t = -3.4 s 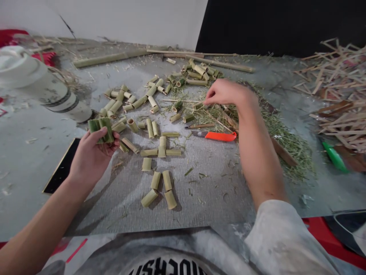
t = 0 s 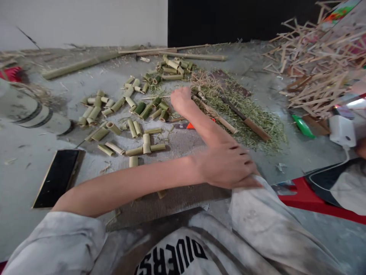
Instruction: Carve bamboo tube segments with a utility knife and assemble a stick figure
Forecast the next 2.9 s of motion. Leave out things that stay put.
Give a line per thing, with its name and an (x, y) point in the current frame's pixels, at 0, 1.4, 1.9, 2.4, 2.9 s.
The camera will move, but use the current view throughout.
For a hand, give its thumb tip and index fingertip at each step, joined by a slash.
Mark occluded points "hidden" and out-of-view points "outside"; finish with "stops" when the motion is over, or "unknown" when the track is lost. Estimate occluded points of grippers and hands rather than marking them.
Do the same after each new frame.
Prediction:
short bamboo tube segment: hidden (157, 71) (147, 71) (150, 82) (153, 97)
left hand: (259, 184)/(247, 166) (113, 161)/(118, 152) (113, 161)/(118, 153) (116, 163)/(121, 155) (116, 162)/(122, 155)
right hand: (165, 105)/(167, 102) (157, 81)/(156, 75) (145, 72)/(148, 69) (153, 75)/(153, 69) (155, 103)/(149, 101)

